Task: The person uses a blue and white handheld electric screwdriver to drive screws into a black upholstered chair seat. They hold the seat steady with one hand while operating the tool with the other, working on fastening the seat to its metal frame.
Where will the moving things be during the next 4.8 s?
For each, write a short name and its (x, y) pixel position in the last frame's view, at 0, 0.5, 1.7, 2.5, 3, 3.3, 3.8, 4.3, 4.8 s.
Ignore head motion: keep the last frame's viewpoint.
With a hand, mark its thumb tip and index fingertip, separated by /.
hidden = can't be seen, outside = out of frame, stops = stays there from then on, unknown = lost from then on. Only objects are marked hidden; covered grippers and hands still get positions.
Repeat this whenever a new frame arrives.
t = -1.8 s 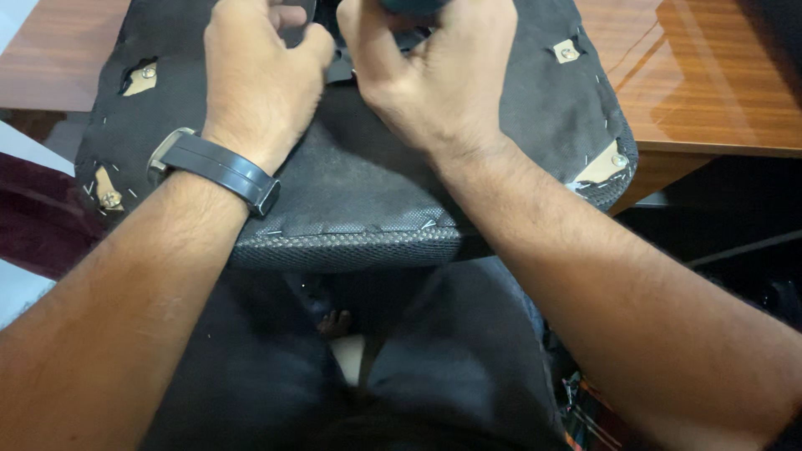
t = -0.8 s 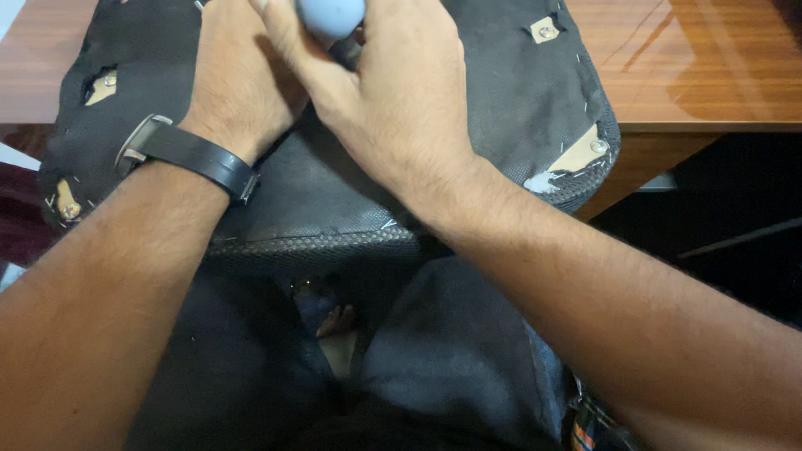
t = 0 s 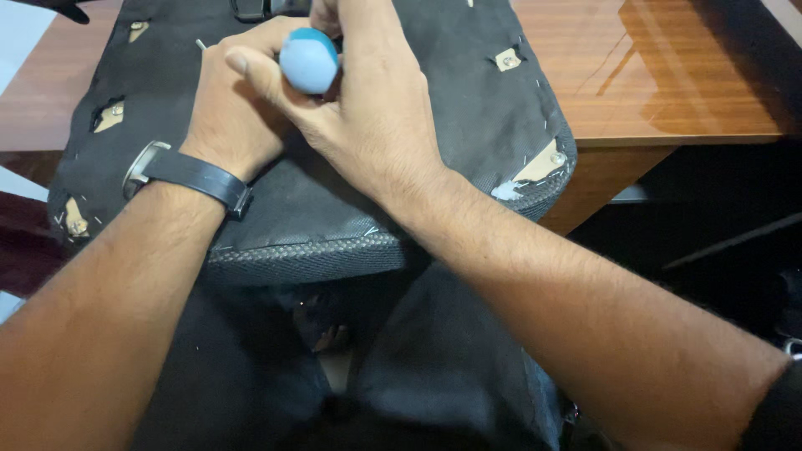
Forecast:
blue and teal screwdriver: (309, 60) (297, 102) (290, 78) (313, 76) (310, 84) (311, 84) (347, 64) (333, 74) (328, 70)
left hand: (328, 71)/(323, 50) (315, 78)/(317, 63) (334, 85)/(327, 21) (333, 78)/(337, 15) (339, 62)/(343, 36) (343, 65)/(342, 27) (335, 91)/(333, 27) (337, 75)/(334, 49) (335, 73)/(337, 41)
right hand: (242, 74)/(319, 23) (265, 115)/(275, 63) (270, 109)/(284, 34) (274, 108)/(319, 47) (303, 124)/(312, 48) (295, 129)/(315, 44) (283, 81)/(368, 72) (312, 116)/(341, 33) (317, 111)/(327, 31)

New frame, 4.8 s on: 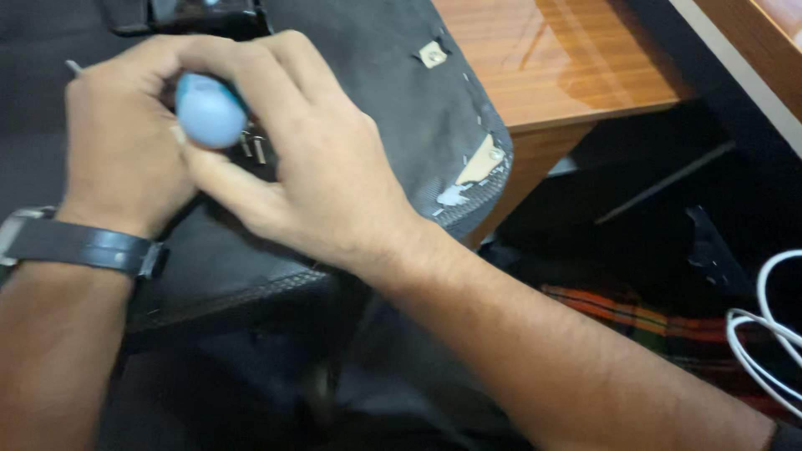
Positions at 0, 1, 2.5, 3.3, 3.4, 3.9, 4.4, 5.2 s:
blue and teal screwdriver: (209, 110) (224, 130) (188, 118) (162, 95) (140, 82) (163, 57) (189, 71) (201, 74)
left hand: (234, 99)/(229, 64) (248, 114)/(233, 67) (241, 111)/(210, 40) (226, 83)/(170, 49) (217, 81)/(167, 49) (229, 81)/(214, 62) (215, 85)/(189, 42) (235, 84)/(200, 40)
right hand: (206, 158)/(197, 67) (215, 166)/(193, 87) (169, 167)/(165, 74) (151, 134)/(153, 46) (170, 130)/(146, 40) (150, 113)/(198, 25) (140, 113)/(182, 38) (132, 121)/(204, 32)

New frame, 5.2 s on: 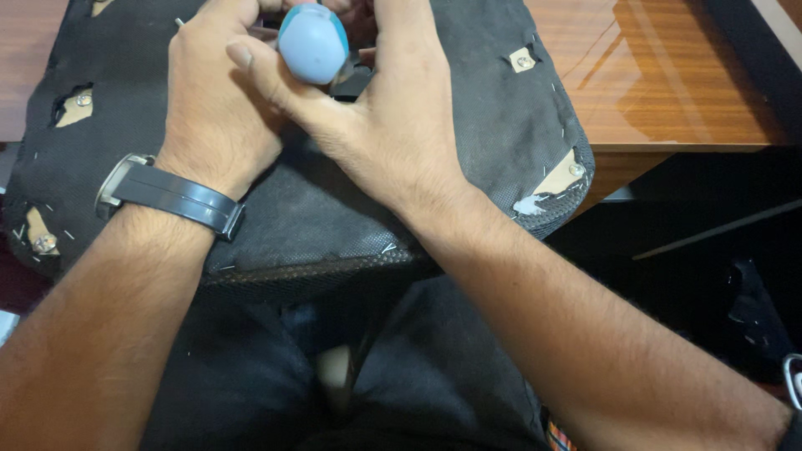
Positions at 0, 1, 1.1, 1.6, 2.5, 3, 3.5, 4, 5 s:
blue and teal screwdriver: (313, 44) (287, 58) (305, 73) (282, 37) (289, 65) (311, 54) (302, 67) (295, 68) (385, 46)
left hand: (330, 60)/(308, 15) (322, 56)/(319, 32) (322, 64)/(320, 43) (302, 35)/(303, 15) (319, 83)/(317, 77) (334, 70)/(328, 25) (335, 66)/(311, 28) (325, 67)/(295, 22) (213, 103)/(218, 76)
right hand: (249, 79)/(322, 5) (229, 96)/(282, 3) (262, 108)/(275, 9) (278, 88)/(309, 1) (281, 110)/(271, 26) (250, 87)/(318, 9) (241, 94)/(308, 22) (252, 90)/(277, 16) (308, 33)/(351, 42)

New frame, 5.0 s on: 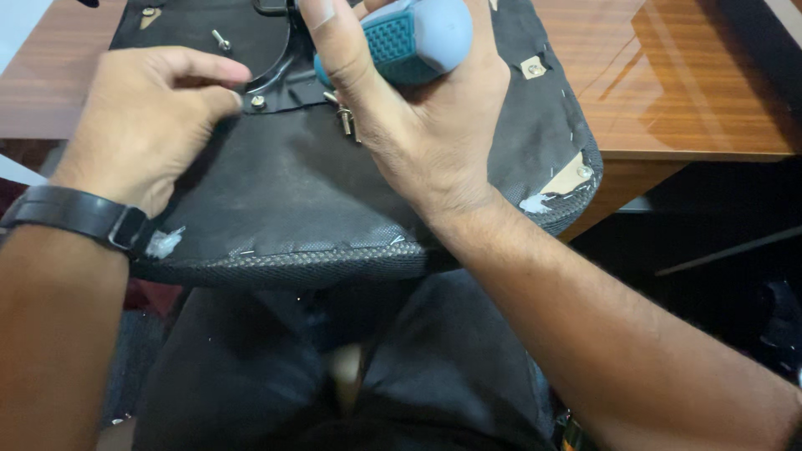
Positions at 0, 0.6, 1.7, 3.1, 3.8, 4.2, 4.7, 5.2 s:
blue and teal screwdriver: (399, 40) hidden (289, 24) (234, 26) (215, 32) (240, 27) (232, 27) (219, 40)
left hand: (240, 101)/(245, 75) (268, 103)/(255, 94) (273, 95)/(256, 83) (261, 91)/(252, 90) (262, 88)/(256, 96) (267, 91)/(257, 86) (259, 89)/(253, 79) (256, 100)/(253, 98)

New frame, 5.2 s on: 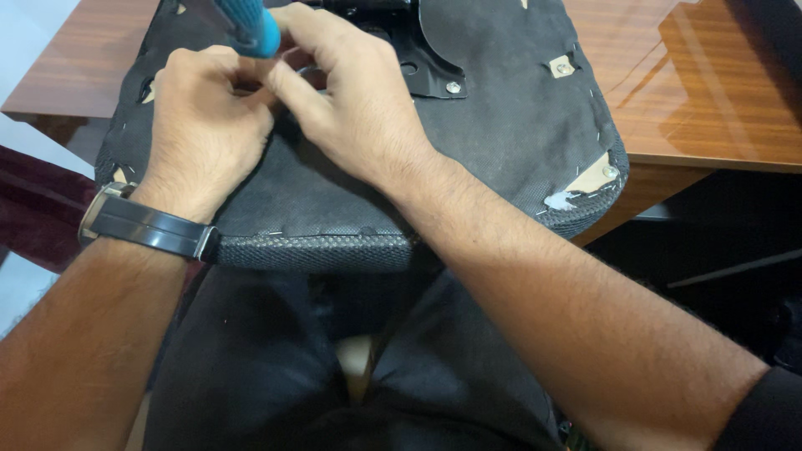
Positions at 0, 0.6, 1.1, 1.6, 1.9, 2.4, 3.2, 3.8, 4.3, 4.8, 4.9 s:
blue and teal screwdriver: (248, 25) (264, 31) (249, 20) (292, 19) (273, 20) (240, 20) (254, 9) (232, 14) (263, 11) (284, 20) (303, 16)
left hand: (280, 86)/(278, 85) (275, 77)/(268, 71) (272, 84)/(274, 76) (285, 74)/(280, 65) (279, 75)/(279, 73) (277, 75)/(279, 78) (288, 80)/(281, 79) (274, 83)/(271, 92) (287, 78)/(284, 75) stops
right hand: (266, 62)/(255, 34) (268, 49)/(265, 32) (270, 65)/(267, 55) (272, 35)/(278, 22) (271, 43)/(267, 27) (265, 46)/(262, 21) (273, 50)/(273, 36) (267, 59)/(259, 32) (274, 42)/(274, 24) (277, 37)/(288, 40) (281, 36)/(295, 44)

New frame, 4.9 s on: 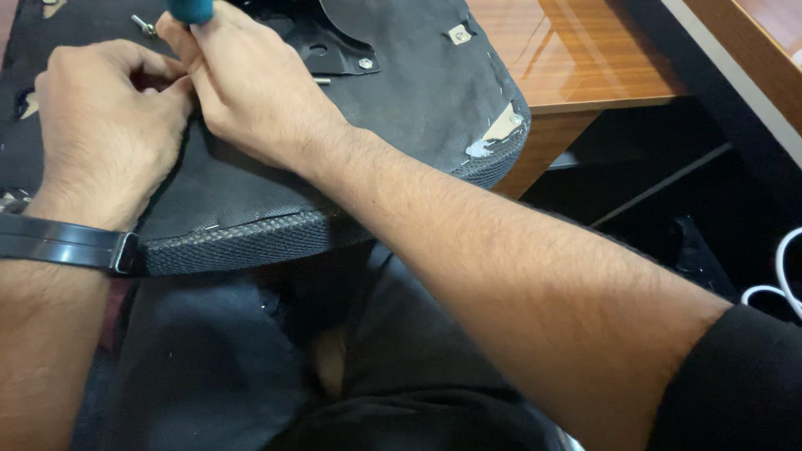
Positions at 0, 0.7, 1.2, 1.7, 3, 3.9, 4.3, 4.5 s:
blue and teal screwdriver: (189, 10) (182, 20) (168, 1) (155, 11) outside (166, 4) outside outside
left hand: (186, 77)/(174, 77) (201, 82)/(180, 78) (195, 78)/(185, 80) (188, 84)/(178, 88) (194, 81)/(175, 87) (202, 69)/(189, 74) (200, 65)/(187, 70) (207, 74)/(187, 70)
right hand: (166, 32)/(187, 41) (167, 31)/(188, 22) (175, 44)/(177, 34) (174, 56)/(176, 45) (151, 40)/(162, 19) (159, 34)/(171, 13) (173, 33)/(191, 14) (186, 27)/(192, 6)

